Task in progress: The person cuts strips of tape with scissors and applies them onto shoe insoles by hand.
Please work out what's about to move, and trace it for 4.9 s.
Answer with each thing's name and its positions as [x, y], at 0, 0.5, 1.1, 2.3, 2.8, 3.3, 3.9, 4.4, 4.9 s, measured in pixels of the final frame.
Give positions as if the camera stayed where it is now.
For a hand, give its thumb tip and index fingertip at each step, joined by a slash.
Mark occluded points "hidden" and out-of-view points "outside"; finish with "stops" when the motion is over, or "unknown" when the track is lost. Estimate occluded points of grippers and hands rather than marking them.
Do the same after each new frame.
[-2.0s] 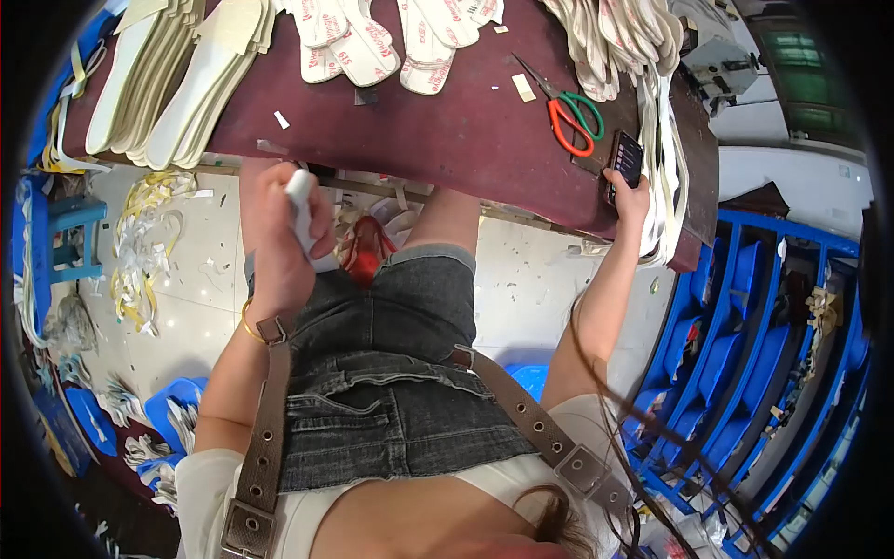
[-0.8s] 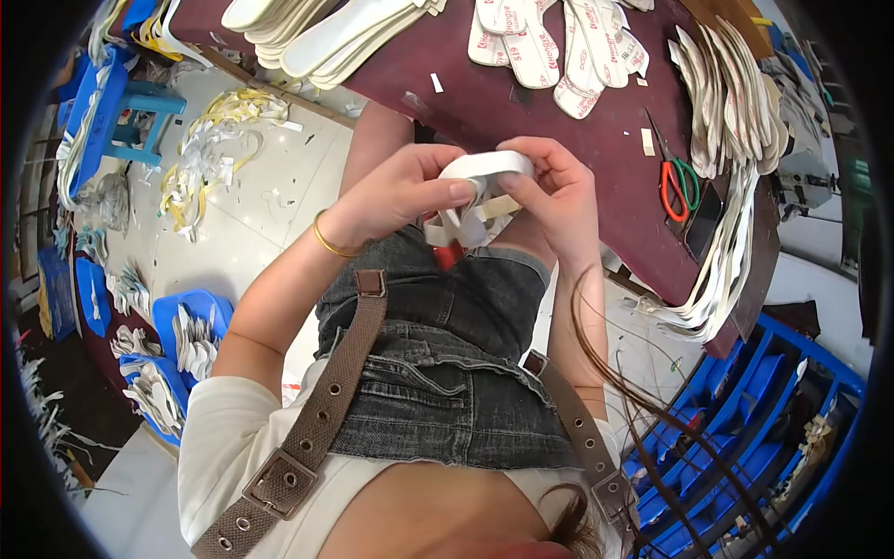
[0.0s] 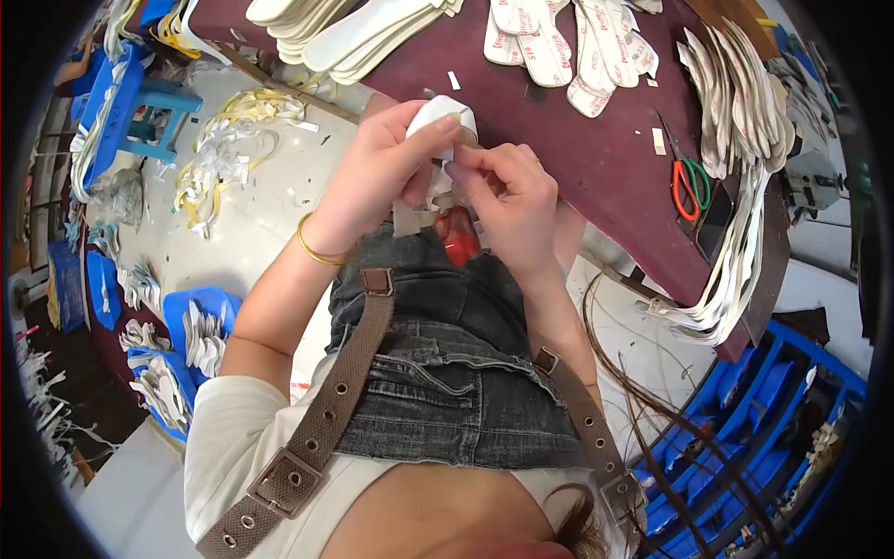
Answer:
scissors with red and green handles: [683, 169] [683, 169] [683, 169] [683, 169] [676, 186] [525, 233] [666, 132] stops
long cream tape strip: [441, 126] [467, 214] [670, 267] [480, 249] [533, 147] [436, 192] [541, 118] [534, 113] [510, 93]
white insole with cream toe cover: hidden hidden hidden hidden hidden hidden outside [514, 7] outside
left hand: [453, 125]/[461, 136] [192, 184]/[206, 183] [429, 208]/[451, 190] [260, 100]/[281, 87] [507, 142]/[510, 165] [425, 196]/[422, 207] [547, 5]/[513, 6] [542, 24]/outside outside
right hand: [456, 176]/[462, 154] [741, 268]/[737, 261] unknown

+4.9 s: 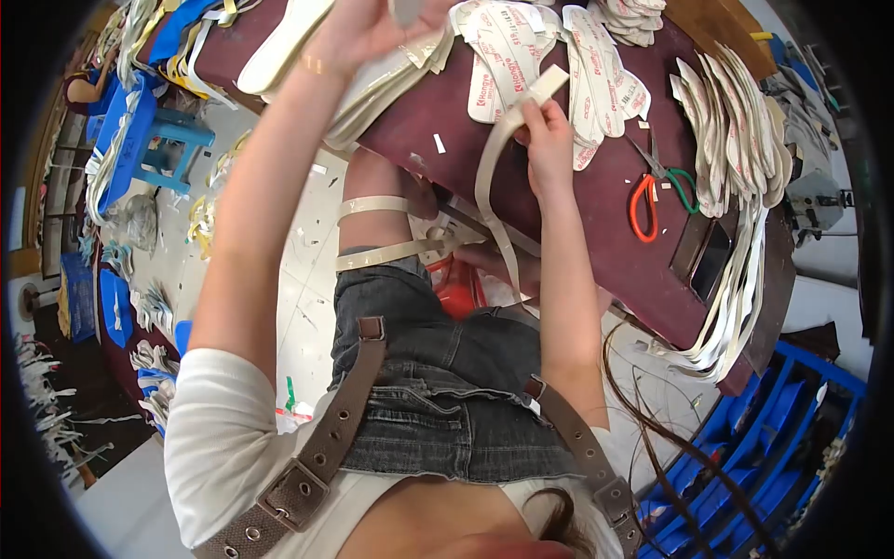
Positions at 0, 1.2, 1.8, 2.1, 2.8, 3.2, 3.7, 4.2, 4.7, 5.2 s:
long cream tape strip: [492, 157] [472, 225] [504, 284] [470, 284] [468, 257] [529, 288] [513, 278] [466, 254] [504, 269] [520, 272]
white insole with cream toe cover: [405, 11] [432, 191] [431, 203] [435, 196] [401, 134] [450, 210] [408, 234] [433, 244] [448, 221] [436, 252]
left hand: outside [434, 165]/[439, 154] [439, 182]/[438, 157] [445, 163]/[452, 152] [404, 137]/[436, 141] [480, 265]/[482, 282] [438, 230]/[425, 216] [443, 152]/[467, 169] [414, 166]/[489, 184] [417, 153]/[482, 204]
right hand: [527, 105]/[517, 105] [491, 188]/[477, 189] [466, 203]/[477, 205] [467, 212]/[462, 224] [449, 236]/[451, 242] [521, 209]/[525, 204] [496, 233]/[500, 221] [464, 209]/[463, 211] [479, 197]/[471, 195] [468, 279]/[468, 281]

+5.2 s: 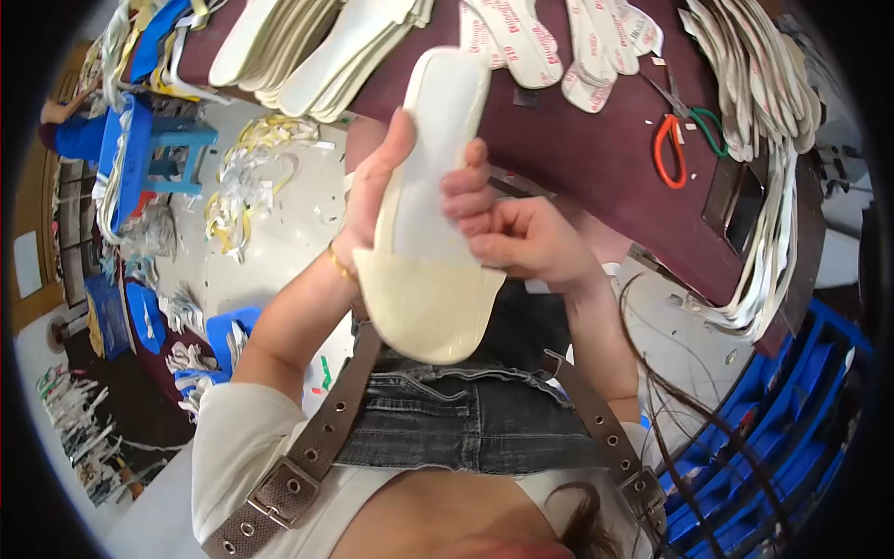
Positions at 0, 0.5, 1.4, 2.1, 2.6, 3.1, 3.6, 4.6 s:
scissors with red and green handles: [679, 120] [682, 125] [591, 216] [682, 105] stops
long cream tape strip: [530, 232] [547, 232] [566, 257] stops
white insole with cream toe cover: [433, 217] [417, 227] [420, 234] [433, 193] [478, 215] [476, 237] [533, 192] [569, 273]
left hand: [395, 108]/[477, 156] [386, 177]/[425, 180] [384, 171]/[421, 170] [452, 169]/[459, 150] [500, 173]/[519, 169] [499, 139]/[513, 123] [480, 169]/[512, 173] [540, 256]/[548, 283]
right hand: [476, 243]/[477, 245] [688, 154]/[710, 141] [565, 209]/[571, 181] [503, 230]/[508, 239] [492, 255]/[471, 246] [482, 250]/[477, 236] [582, 165]/[552, 145] [581, 300]/[587, 261]

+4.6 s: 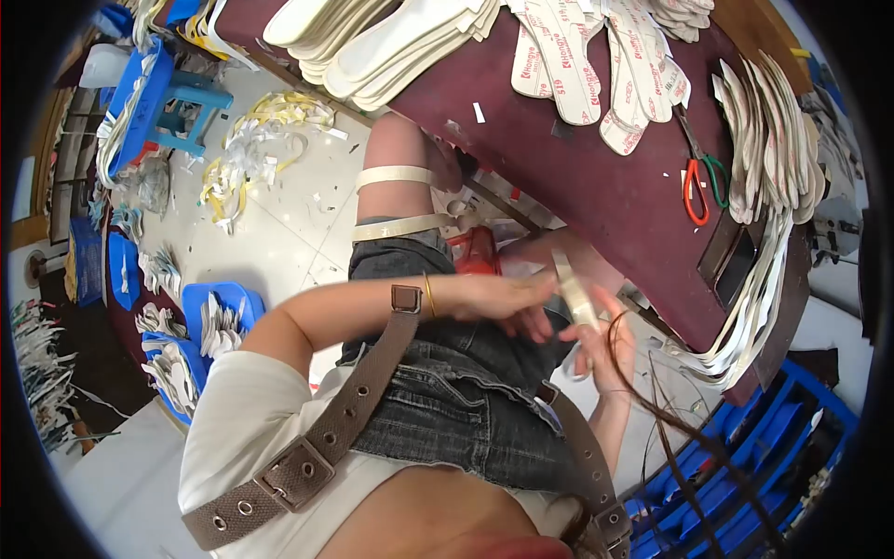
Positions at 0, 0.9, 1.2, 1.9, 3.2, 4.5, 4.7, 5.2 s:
long cream tape strip: [395, 176] [566, 194] [564, 190] [561, 179] [514, 281] [628, 261] [582, 239] [595, 210]
white insole with cream toe cover: hidden [569, 55] [544, 39] [512, 25] [486, 171] [543, 239] [463, 233] [528, 233]
left hand: [555, 281]/[555, 308] [602, 35]/outside outside outside [498, 157]/[503, 136] [563, 272]/[562, 233] [504, 259]/[483, 218] [566, 212]/[556, 206]
right hand: [585, 327]/[594, 292] [633, 114]/[613, 111] [627, 109]/[609, 113] [624, 114]/[616, 104] [517, 193]/[512, 203] [588, 251]/[597, 240] [603, 246]/[618, 215] [611, 222]/[603, 215]

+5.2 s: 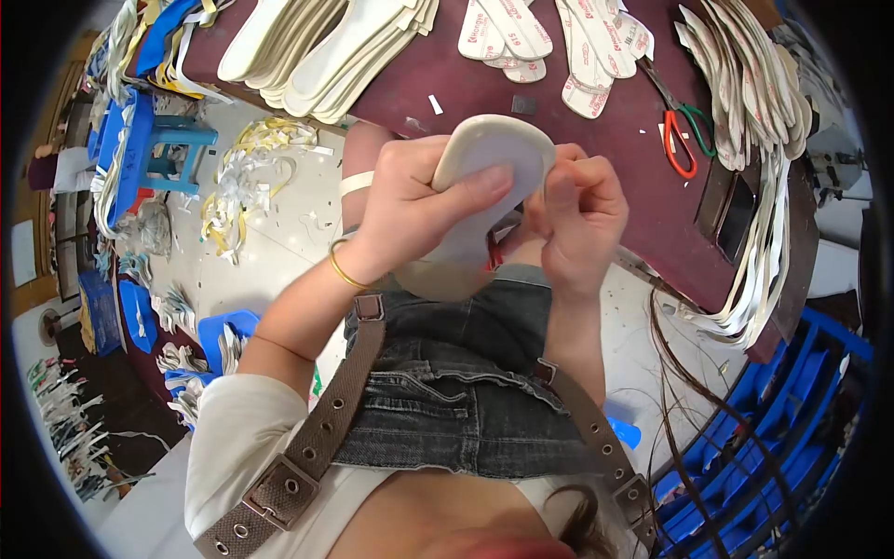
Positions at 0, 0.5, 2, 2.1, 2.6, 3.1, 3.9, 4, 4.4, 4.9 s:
scissors with red and green handles: [676, 116] [676, 116] [669, 135] [654, 172] [505, 234] [678, 113] stops
long cream tape strip: [550, 175] [507, 203] [538, 172] [546, 162] [551, 174] [509, 208] stops
white insole with cream toe cover: [472, 210] [479, 199] [420, 158] [419, 152] [425, 180] [423, 159] [470, 210] [470, 221] [522, 191] [532, 171]
left hand: [505, 181]/[500, 177] [496, 124]/[504, 133] [385, 102]/[438, 105] [387, 104]/[436, 104] [392, 115]/[444, 122] [437, 139]/[441, 98] [456, 76]/[525, 108] [459, 77]/[515, 113] [477, 185]/[507, 146] [506, 162]/[517, 146]
right hand: [559, 182]/[552, 176] [497, 213]/[506, 216] [673, 161]/[688, 145] [632, 192]/[682, 151] [507, 251]/[482, 223] [521, 206]/[545, 186] [490, 257]/[480, 272] [487, 260]/[486, 282] [561, 171]/[521, 209] [591, 142]/[542, 128]

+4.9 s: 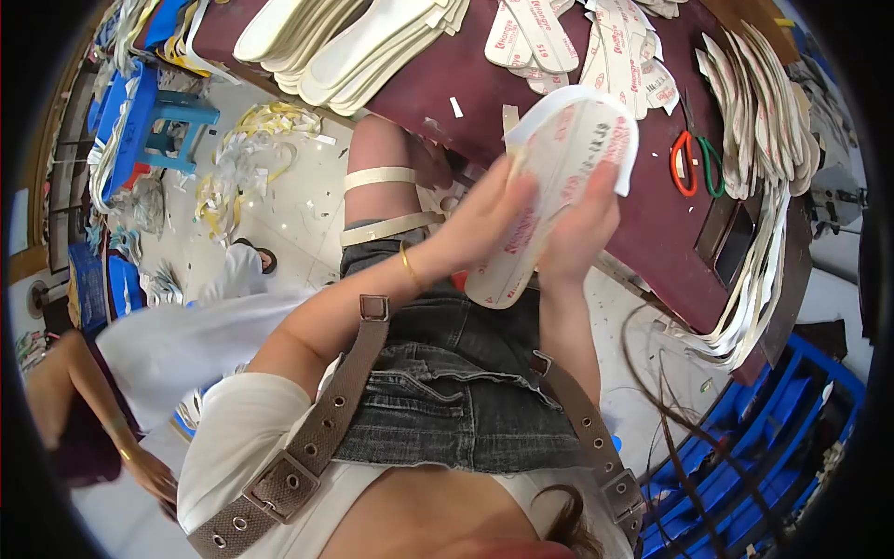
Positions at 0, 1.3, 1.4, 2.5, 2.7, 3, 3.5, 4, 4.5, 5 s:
long cream tape strip: [511, 123] [536, 191] [541, 196] [558, 163] [542, 192] [538, 204] [550, 189] [561, 134] [558, 194] [593, 208]
white insole with cream toe cover: hidden [541, 20] [543, 19] [498, 189] [487, 182] [499, 186] [518, 157] [509, 91] [468, 92] [443, 208]
left hand: [532, 178]/[540, 161] [574, 1]/outside [566, 3]/outside [521, 170]/[514, 131] [509, 144]/[504, 132] [519, 165]/[510, 147] [539, 118]/[533, 103] [540, 118]/[550, 103] [460, 58]/[504, 76] [493, 226]/[462, 188]
right hand: [616, 168]/[568, 146] [528, 147]/[536, 140] [539, 149]/[545, 143] [562, 168]/[555, 160] [554, 186]/[547, 181] [552, 187]/[545, 182] [541, 196]/[539, 194] [574, 115]/[566, 124] [524, 192]/[533, 178] [611, 215]/[623, 201]

